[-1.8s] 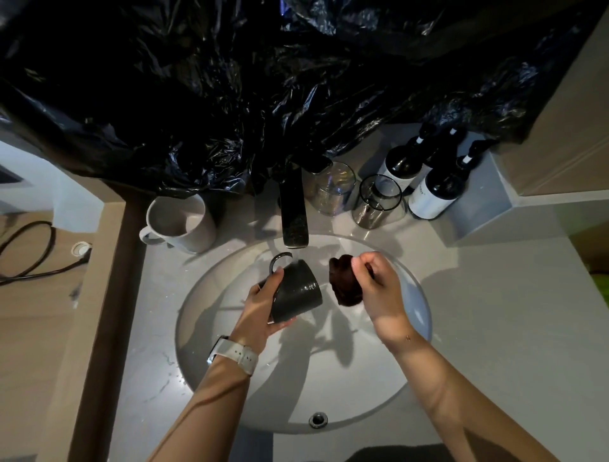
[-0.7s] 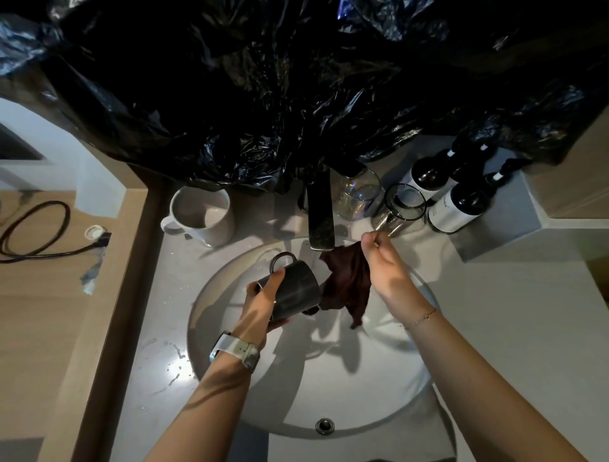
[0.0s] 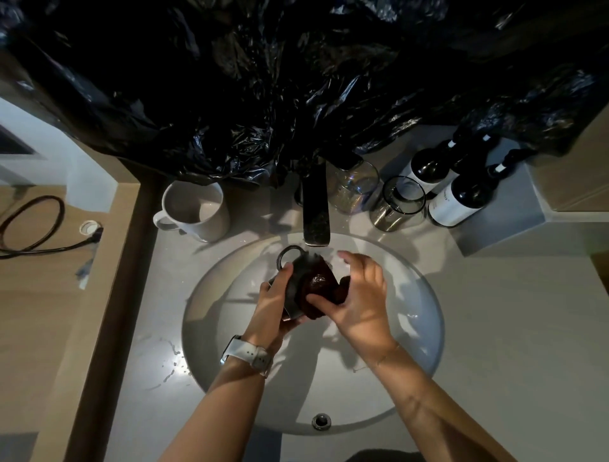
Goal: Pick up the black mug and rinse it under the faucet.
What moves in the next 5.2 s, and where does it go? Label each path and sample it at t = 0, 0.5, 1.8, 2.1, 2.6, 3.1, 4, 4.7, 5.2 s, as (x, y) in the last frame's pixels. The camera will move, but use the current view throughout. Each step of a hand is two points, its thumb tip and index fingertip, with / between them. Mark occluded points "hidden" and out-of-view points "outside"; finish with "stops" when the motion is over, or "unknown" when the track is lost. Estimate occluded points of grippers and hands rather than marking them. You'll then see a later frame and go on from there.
black mug: (297, 284) (296, 289) (298, 275) (291, 279) (290, 273) (291, 272) (299, 272) (292, 277) (288, 268)
dark brown towel: (322, 286) (329, 285) (316, 285) (310, 285) (308, 282) (308, 285) (312, 283) (309, 290) (300, 280)
left hand: (294, 261)/(296, 275) (295, 266)/(291, 274) (289, 241)/(290, 259) (289, 260)/(306, 277) (281, 251)/(300, 270) (281, 241)/(295, 255) (288, 245)/(311, 266) (286, 252)/(296, 266) (277, 251)/(301, 272)
right hand: (309, 294)/(331, 258) (337, 262)/(331, 263) (294, 254)/(289, 265) (292, 304)/(293, 288) (287, 294)/(288, 280) (290, 267)/(288, 265) (298, 271)/(299, 267) (293, 264)/(292, 272) (283, 274)/(285, 273)

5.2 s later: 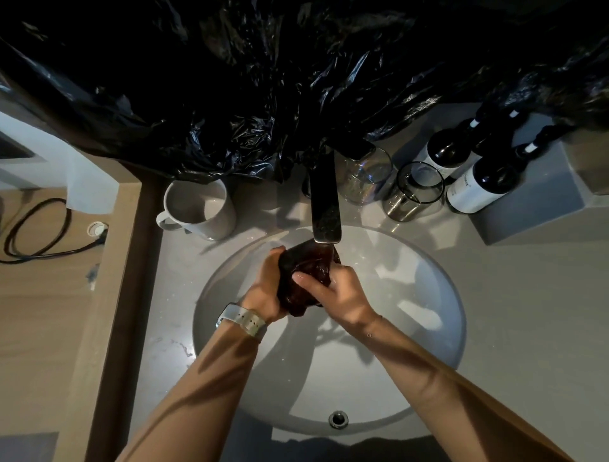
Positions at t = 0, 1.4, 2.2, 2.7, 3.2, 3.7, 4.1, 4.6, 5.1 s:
black mug: (298, 264) (326, 266) (309, 278) (308, 282) (308, 282) (303, 281) (298, 273) (301, 273) (322, 274)
dark brown towel: (310, 278) (360, 257) (341, 262) (338, 275) (334, 261) (332, 266) (324, 269) (328, 270) (348, 281)
left hand: (285, 247)/(311, 268) (300, 256)/(316, 256) (291, 256)/(306, 256) (291, 263)/(302, 264) (294, 260)/(302, 263) (288, 261)/(299, 267) (286, 252)/(295, 258) (289, 245)/(298, 253) (319, 260)/(318, 254)
right hand: (293, 273)/(295, 270) (344, 252)/(338, 254) (334, 246)/(325, 256) (337, 263)/(323, 271) (335, 238)/(328, 243) (315, 256)/(317, 253) (299, 267)/(311, 255) (309, 255)/(311, 253) (333, 245)/(313, 257)

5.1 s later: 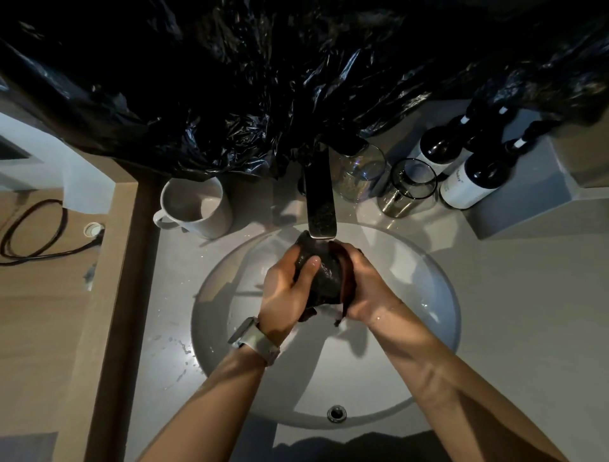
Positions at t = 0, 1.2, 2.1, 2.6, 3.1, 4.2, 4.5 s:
black mug: (320, 271) (317, 268) (311, 285) (302, 273) (310, 283) (333, 261) (324, 262)
dark brown towel: (345, 277) (359, 251) (330, 290) (329, 286) (329, 278) (413, 281) (380, 218)
left hand: (316, 256)/(315, 251) (304, 269)/(294, 285) (295, 276)/(280, 292) (296, 268)/(290, 281) (301, 276)/(289, 287) (302, 253)/(293, 274) (292, 256)/(281, 275)
right hand: (330, 241)/(311, 254) (351, 251)/(342, 250) (317, 274)/(316, 278) (304, 262)/(310, 262) (317, 266)/(316, 265) (388, 276)/(419, 266) (366, 225)/(383, 136)

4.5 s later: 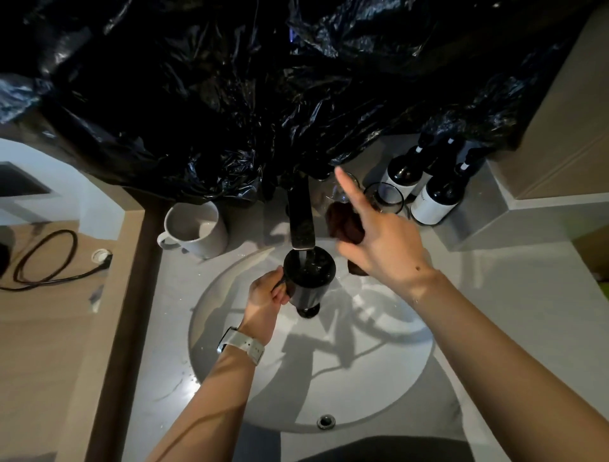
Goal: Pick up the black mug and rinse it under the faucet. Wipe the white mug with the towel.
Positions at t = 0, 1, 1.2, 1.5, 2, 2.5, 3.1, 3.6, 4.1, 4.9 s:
black mug: (308, 275) (280, 280) (276, 281) (283, 309) (381, 290) (441, 235) (431, 233) stops
dark brown towel: (346, 229) (382, 342) (386, 344) (393, 344) (462, 330) (511, 310) (482, 304) (378, 312) (377, 294) (357, 302)
left hand: (280, 271)/(270, 287) (302, 292)/(295, 298) (296, 300)/(295, 300) (286, 302)/(278, 318) (351, 294)/(346, 319) (416, 247)/(417, 266) (420, 295)/(413, 284) (341, 315)/(343, 301) (379, 320)/(367, 312) (379, 270)/(388, 283)
right hand: (337, 235)/(343, 163) (375, 329)/(375, 326) (384, 337)/(387, 341) (380, 323)/(393, 341) (451, 305)/(454, 309) (503, 285)/(498, 283) (512, 264)/(470, 270) (396, 294)/(378, 283) (403, 269)/(376, 235) (333, 338)/(337, 299)

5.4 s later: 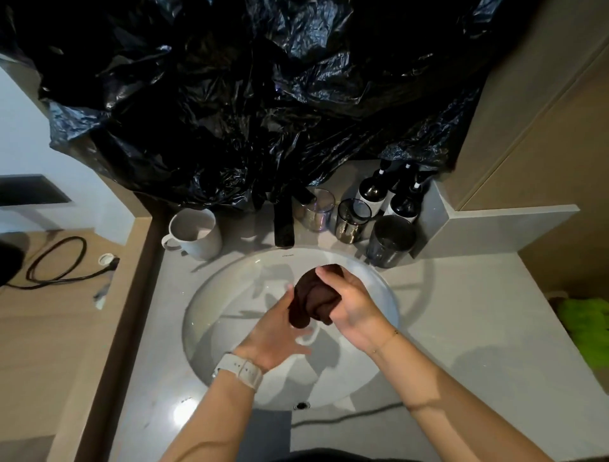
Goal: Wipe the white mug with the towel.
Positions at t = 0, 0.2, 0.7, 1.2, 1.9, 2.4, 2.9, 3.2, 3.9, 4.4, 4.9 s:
dark brown towel: (314, 296) (319, 296) (321, 293) (312, 293) (315, 289) (301, 297) (322, 302) (302, 299) (305, 305) (302, 314) (315, 311)
left hand: (295, 284)/(319, 291) (304, 281)/(314, 286) (314, 279)/(302, 275) (309, 295)/(296, 297) (315, 310)/(300, 309) (293, 292)/(290, 283) (317, 306)/(323, 310) (318, 301)/(343, 292) (304, 299)/(293, 301) (302, 307)/(292, 309) (314, 326)/(304, 311)
right hand: (312, 269)/(312, 275) (326, 290)/(328, 284) (332, 295)/(345, 300) (334, 285)/(331, 282) (333, 284)/(339, 285) (304, 313)/(321, 313) (348, 289)/(343, 280) (309, 252)/(317, 251) (300, 322)/(321, 318) unknown

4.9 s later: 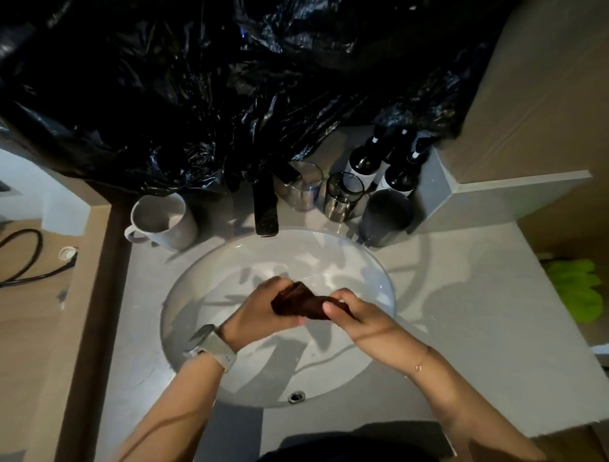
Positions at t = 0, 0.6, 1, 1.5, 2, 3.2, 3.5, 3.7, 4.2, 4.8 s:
dark brown towel: (304, 303) (342, 310) (342, 281) (333, 293) (339, 312) (339, 297) (363, 297) (338, 286) (336, 274) (304, 299)
left hand: (304, 318)/(293, 301) (304, 298)/(313, 313) (301, 237)/(290, 279) (320, 259)/(323, 243) (318, 276)/(321, 248) (269, 291)/(276, 277) (258, 251)/(262, 239) (325, 242)/(342, 231) (311, 205)/(326, 191) (162, 242)/(138, 219)
right hand: (323, 308)/(325, 311) (363, 293)/(358, 283) (381, 234)/(383, 264) (364, 260)/(357, 260) (356, 275)/(351, 282) (393, 249)/(382, 257) (403, 237)/(402, 251) (391, 274)/(432, 287) (341, 308)/(344, 271) (324, 260)/(300, 266)

